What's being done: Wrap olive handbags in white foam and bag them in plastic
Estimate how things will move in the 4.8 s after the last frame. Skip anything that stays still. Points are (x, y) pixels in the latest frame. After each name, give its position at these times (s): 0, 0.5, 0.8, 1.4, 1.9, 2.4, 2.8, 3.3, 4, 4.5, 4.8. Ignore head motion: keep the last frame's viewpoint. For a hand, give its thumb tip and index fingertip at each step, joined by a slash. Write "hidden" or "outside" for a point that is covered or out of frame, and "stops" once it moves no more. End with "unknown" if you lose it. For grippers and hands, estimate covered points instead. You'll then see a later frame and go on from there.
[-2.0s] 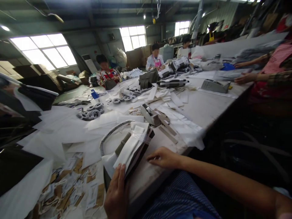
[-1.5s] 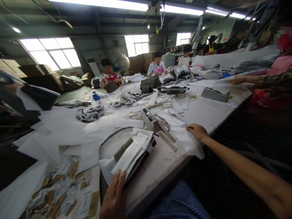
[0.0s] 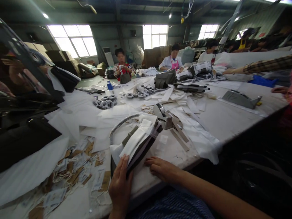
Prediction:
olive handbag wrapped in white foam: (137, 142) (131, 139) (132, 138) (145, 148) (144, 158) (142, 160) (143, 156) (146, 156) (145, 157) (142, 147) (143, 146)
thin white wrapping strip: (160, 148) (153, 152) (150, 159) (139, 186) (128, 138) (126, 135) (122, 155) (126, 161) (123, 163) (134, 202) (136, 199)
left hand: (129, 168)/(127, 157) (123, 166)/(117, 156) (122, 166)/(117, 156) (125, 179)/(129, 169) (128, 185)/(137, 177) (130, 185)/(137, 177) (130, 183)/(137, 174) (133, 187)/(132, 173) (130, 184)/(131, 172) (134, 173)/(134, 161) (135, 172)/(134, 159)
right hand: (152, 174)/(148, 176) (152, 161)/(152, 148) (131, 144)/(131, 143) (154, 179)/(146, 177) (130, 133)/(133, 131) (125, 128)/(127, 131) (126, 158)/(123, 159) (132, 169)/(124, 174) (135, 190)/(126, 193) (151, 161)/(138, 160) (149, 195)/(136, 199)

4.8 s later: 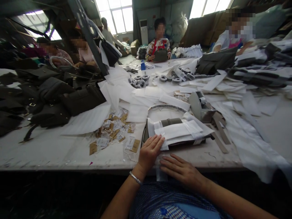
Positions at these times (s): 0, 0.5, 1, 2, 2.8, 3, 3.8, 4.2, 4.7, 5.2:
thin white wrapping strip: (161, 169) (164, 173) (168, 176) (168, 170) (169, 172) (173, 171) (164, 137) (162, 137) stops
left hand: (163, 149)/(164, 138) (163, 148)/(165, 137) (164, 149)/(170, 139) (160, 146)/(168, 138) (160, 146)/(168, 137) (161, 147)/(169, 139) (162, 150)/(166, 146) (161, 148)/(165, 139) (156, 148)/(164, 138) (155, 150)/(165, 139)
right hand: (173, 173)/(161, 169) (165, 170)/(160, 170) (170, 173)/(164, 174) (173, 183)/(164, 185) (177, 194)/(168, 195) (187, 185)/(178, 186) (160, 131)/(159, 130) (159, 128)/(159, 127) (197, 102)/(196, 99) unknown

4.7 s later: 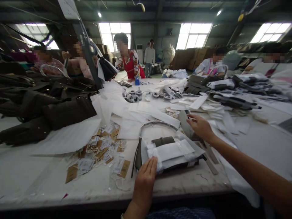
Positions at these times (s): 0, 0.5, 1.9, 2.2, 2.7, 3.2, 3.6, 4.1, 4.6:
olive handbag wrapped in white foam: (168, 151) (169, 151) (168, 152) (166, 153) (166, 153) (168, 151) (168, 151) (169, 152) (173, 159)
left hand: (147, 171)/(156, 159) (146, 173)/(157, 159) (147, 173)/(158, 158) (148, 170)/(156, 159) (151, 168)/(156, 160) (152, 167)/(156, 157) (151, 168)/(156, 157) (152, 167)/(157, 160) (152, 171)/(158, 164)

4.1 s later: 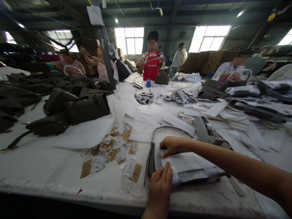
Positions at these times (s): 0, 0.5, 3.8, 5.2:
olive handbag wrapped in white foam: (185, 162) (190, 170) (170, 142) (183, 155)
thin white wrapping strip: (168, 162) (170, 167) (161, 151) (176, 172)
coiled strap in white wrap: hidden hidden (164, 122) (155, 121)
left hand: (165, 175)/(171, 169) (166, 180)/(173, 173) (165, 114)/(161, 122) (164, 125)/(157, 122)
right hand: (163, 160)/(164, 153) (165, 162)/(169, 157) (186, 158)/(179, 153) (193, 177)/(187, 168)

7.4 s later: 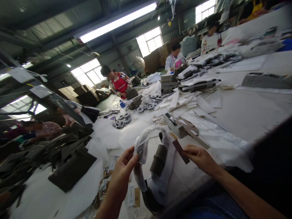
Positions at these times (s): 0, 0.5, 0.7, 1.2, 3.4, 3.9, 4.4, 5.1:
olive handbag wrapped in white foam: (157, 169) (158, 171) (158, 178) (157, 180) hidden hidden hidden (159, 175)
coiled strap in white wrap: (142, 147) (147, 150) (152, 148) (154, 153) hidden hidden hidden (154, 150)
brown and white cardboard strip: (181, 151) (159, 158) (150, 155) (151, 158) hidden hidden hidden (151, 158)
left hand: (138, 153)/(137, 145) (143, 156)/(145, 147) (147, 158)/(148, 148) (147, 159)/(132, 143) unknown
right hand: (181, 153)/(181, 157) (162, 160)/(159, 161) (154, 161)/(147, 158) (151, 159)/(148, 162) (193, 132)/(189, 131) (176, 120)/(178, 119) (183, 129)/(184, 133) (152, 164)/(155, 167)

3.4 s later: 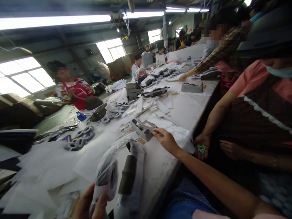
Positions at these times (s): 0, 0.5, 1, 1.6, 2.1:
coiled strap in white wrap: hidden hidden hidden (118, 166) (125, 166)
brown and white cardboard strip: hidden hidden hidden (116, 176) (123, 175)
right hand: (153, 135)/(151, 134) (142, 125)/(143, 124) (148, 133)/(149, 136) (108, 189)/(115, 191) (129, 177)/(123, 182)

